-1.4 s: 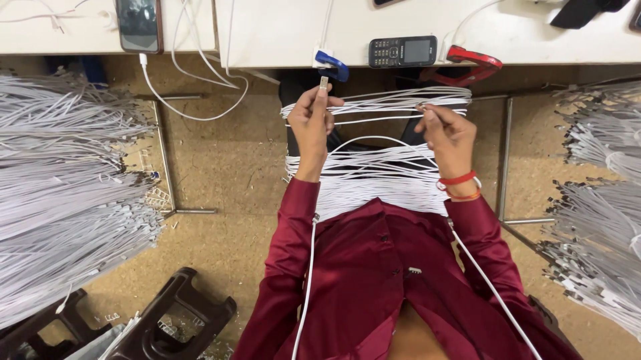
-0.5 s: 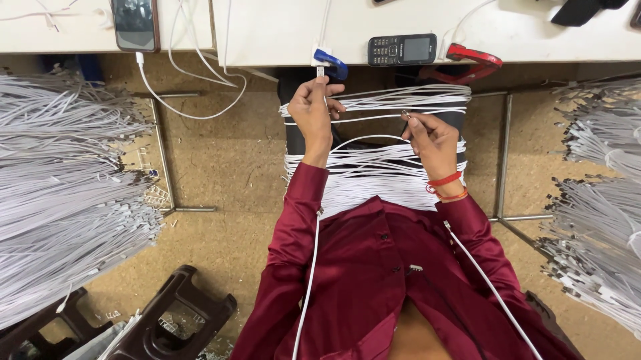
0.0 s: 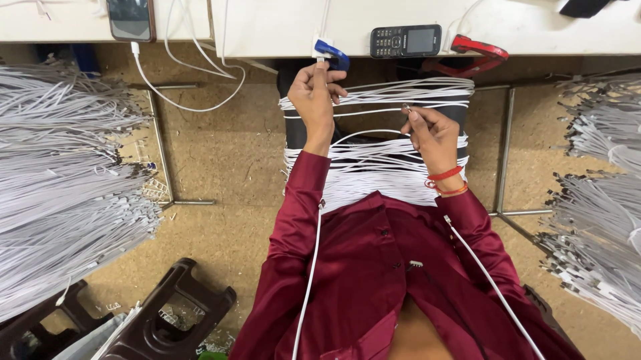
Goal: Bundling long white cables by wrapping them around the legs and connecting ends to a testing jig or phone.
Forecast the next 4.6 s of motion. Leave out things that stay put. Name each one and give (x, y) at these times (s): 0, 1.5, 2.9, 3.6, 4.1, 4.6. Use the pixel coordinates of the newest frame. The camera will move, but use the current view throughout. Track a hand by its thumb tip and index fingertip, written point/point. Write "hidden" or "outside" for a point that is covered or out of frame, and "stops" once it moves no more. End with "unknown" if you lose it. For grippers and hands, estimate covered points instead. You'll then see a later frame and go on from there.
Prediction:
white USB cable: (371, 130) (387, 130) stops
right hand: (413, 115)/(405, 112) (433, 62)/(429, 68) (431, 58)/(426, 65) (434, 58)/(419, 64) stops

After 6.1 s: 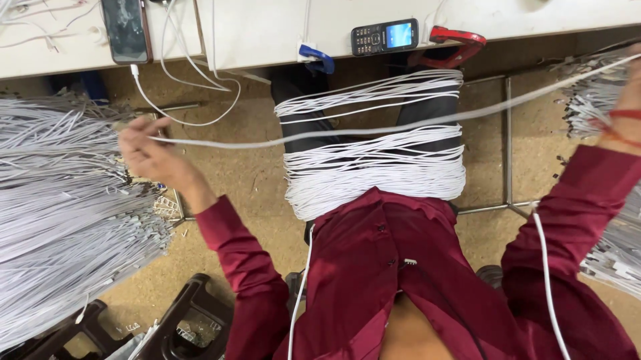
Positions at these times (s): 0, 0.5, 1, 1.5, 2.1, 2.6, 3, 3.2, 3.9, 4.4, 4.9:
white USB cable: (386, 130) (386, 106) (370, 108) (370, 108) hidden hidden hidden hidden hidden hidden hidden
white USB cable: hidden hidden hidden hidden (387, 129) (385, 137) (385, 131) (377, 141) (359, 153) (364, 158) (383, 151)
left hand: (128, 132)/(147, 122) (199, 157)/(208, 152) (276, 131)/(276, 126) (286, 131)/(272, 123) (373, 153)/(380, 144) (363, 146)/(367, 137) (332, 140)/(347, 138) (287, 158)/(300, 155) (198, 180)/(214, 172) (132, 194)/(146, 172) (281, 102)/(297, 99)
right hand: outside (608, 85)/(596, 88) (407, 127)/(408, 124) (405, 136)/(402, 134) (412, 121)/(415, 118) (406, 138)/(402, 136) (412, 130)/(415, 126) (436, 126)/(436, 122) (501, 133)/(503, 130) (558, 145)/(556, 147) (507, 92)/(509, 78)

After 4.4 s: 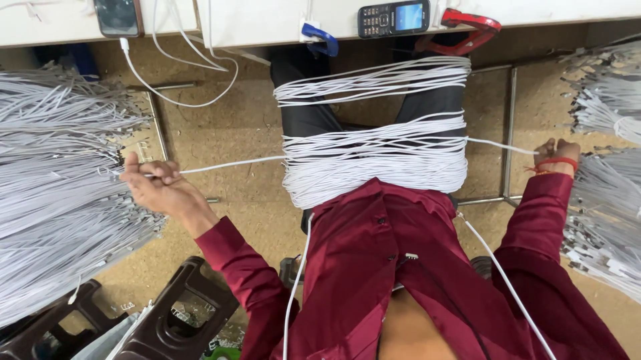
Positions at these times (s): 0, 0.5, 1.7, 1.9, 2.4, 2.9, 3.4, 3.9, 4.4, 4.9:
white USB cable: (366, 145) (387, 137) (379, 133) stops
left hand: (123, 175)/(137, 152) (282, 81)/(300, 79) (309, 41)/(314, 48) (310, 37)/(312, 45) (307, 31)/(311, 38) (307, 31)/(316, 44) (307, 33)/(318, 44) (308, 32)/(319, 44) (295, 35)/(320, 42) (303, 37)/(321, 41)
right hand: (563, 138)/(561, 139) (520, 79)/(522, 64) (401, 98)/(396, 87) (404, 95)/(397, 89) (408, 75)/(400, 76) (416, 30)/(408, 34) (417, 24)/(405, 34) stops

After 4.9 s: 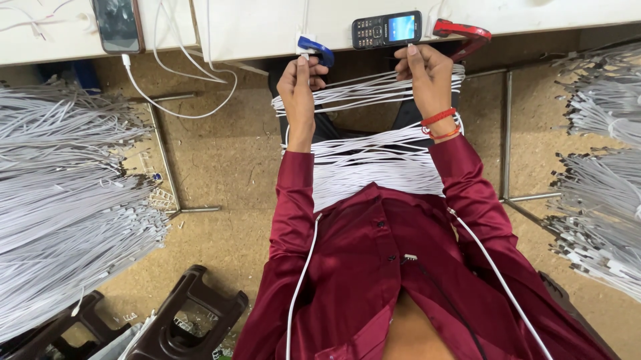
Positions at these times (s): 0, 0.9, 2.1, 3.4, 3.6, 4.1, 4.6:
white USB cable: (376, 148) (375, 149) (387, 167) (375, 153) stops
left hand: (301, 58)/(318, 61) (303, 53)/(321, 60) (208, 117)/(227, 114) (310, 57)/(325, 64) stops
right hand: (412, 47)/(398, 56) (404, 64)/(394, 74) (635, 67)/(608, 68) (399, 103)/(389, 108) (403, 95)/(393, 101) (416, 52)/(404, 62) (413, 48)/(401, 58)

